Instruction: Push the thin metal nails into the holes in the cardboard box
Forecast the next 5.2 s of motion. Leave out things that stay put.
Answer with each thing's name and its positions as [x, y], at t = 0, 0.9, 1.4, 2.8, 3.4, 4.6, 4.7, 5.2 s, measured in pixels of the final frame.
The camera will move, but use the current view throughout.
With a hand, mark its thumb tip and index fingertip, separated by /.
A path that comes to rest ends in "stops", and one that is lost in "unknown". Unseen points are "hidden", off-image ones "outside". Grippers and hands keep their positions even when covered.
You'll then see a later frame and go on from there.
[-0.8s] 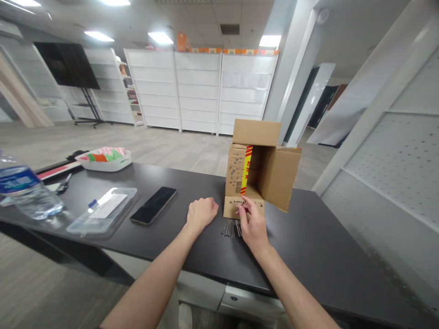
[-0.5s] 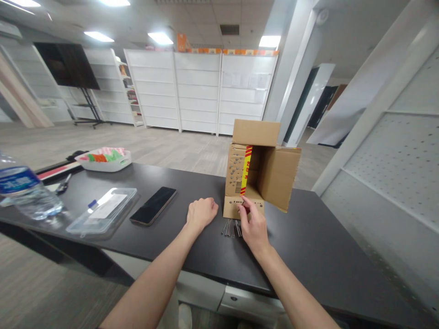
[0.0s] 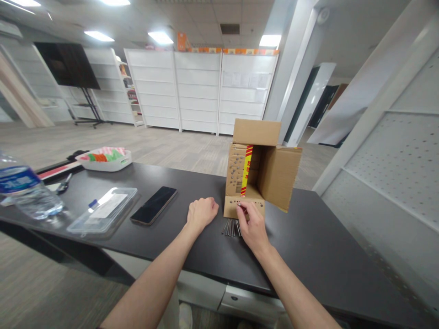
right hand: [241, 210]/[236, 206] [239, 209]/[238, 207] [238, 207]/[236, 207] [233, 204]/[231, 205] stops

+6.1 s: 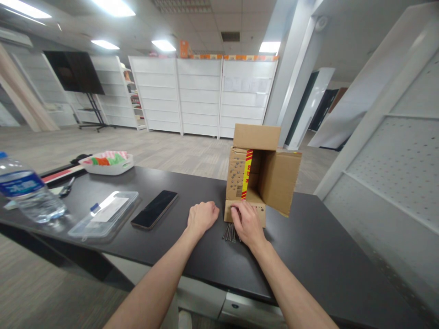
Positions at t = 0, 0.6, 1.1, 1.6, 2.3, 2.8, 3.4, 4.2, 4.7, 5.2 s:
right hand: [234, 209]/[231, 209] [237, 209]/[233, 209] [235, 215]/[232, 217] [233, 218]/[232, 224] [233, 220]/[231, 223] [229, 230]/[227, 230] [224, 235]/[223, 228] [224, 238]/[224, 230] [225, 237]/[224, 230] [227, 228]/[225, 228]

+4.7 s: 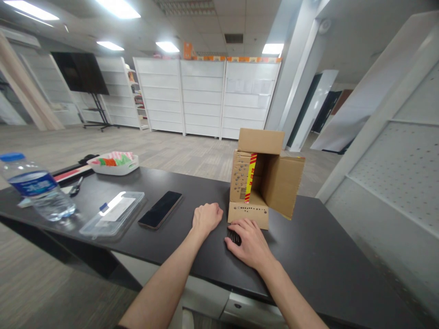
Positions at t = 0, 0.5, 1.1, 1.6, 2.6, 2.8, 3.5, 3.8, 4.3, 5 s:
thin metal nail: hidden hidden [235, 222] [234, 220] [238, 208] [237, 210] [237, 208] [237, 207] [241, 206] [242, 206]
right hand: [228, 238]/[228, 231] [231, 229]/[229, 229] [236, 222]/[233, 225] [236, 222]/[233, 224] [239, 212]/[236, 212] [239, 213]/[235, 212] [239, 211]/[235, 210] [239, 210]/[235, 211] [242, 209]/[238, 209] [242, 209]/[239, 210]

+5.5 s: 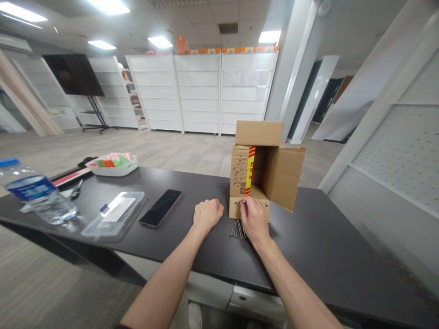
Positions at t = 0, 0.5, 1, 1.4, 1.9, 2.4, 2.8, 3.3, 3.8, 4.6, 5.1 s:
thin metal nail: hidden hidden hidden hidden hidden hidden hidden hidden hidden [235, 219] [241, 209]
right hand: [244, 204]/[240, 205] [245, 204]/[241, 204] [239, 207]/[239, 205] [243, 205]/[241, 203] [239, 214]/[238, 218] [235, 226]/[235, 226] [232, 231]/[232, 222] [232, 238]/[230, 226] [233, 236]/[230, 226] [236, 221]/[233, 223] [242, 212]/[237, 211]

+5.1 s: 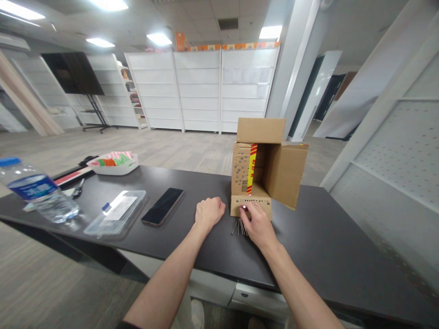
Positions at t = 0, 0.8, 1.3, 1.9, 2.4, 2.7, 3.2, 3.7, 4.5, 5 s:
thin metal nail: [242, 207] [239, 207] [243, 203] [245, 201] stops
right hand: [244, 210]/[239, 210] [240, 209]/[235, 210] [244, 205]/[240, 203] [247, 204]/[242, 202] [247, 203]/[243, 202] [248, 202]/[244, 201] [243, 205]/[241, 203] [247, 202]/[244, 200] [247, 204]/[245, 203] [242, 217]/[239, 220]

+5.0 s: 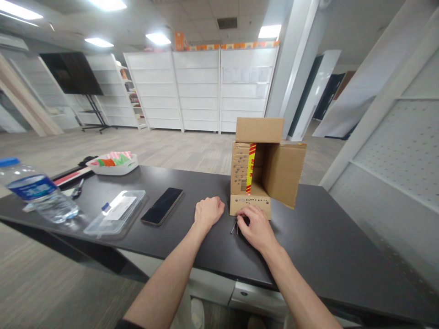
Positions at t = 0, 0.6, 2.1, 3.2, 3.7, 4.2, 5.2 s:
thin metal nail: hidden hidden hidden hidden hidden [233, 220] [244, 206]
right hand: [241, 216]/[238, 219] [235, 223]/[235, 223] [229, 234]/[232, 226] [235, 233]/[231, 223] [237, 232]/[230, 223] [234, 224]/[230, 221] [244, 209]/[238, 204]

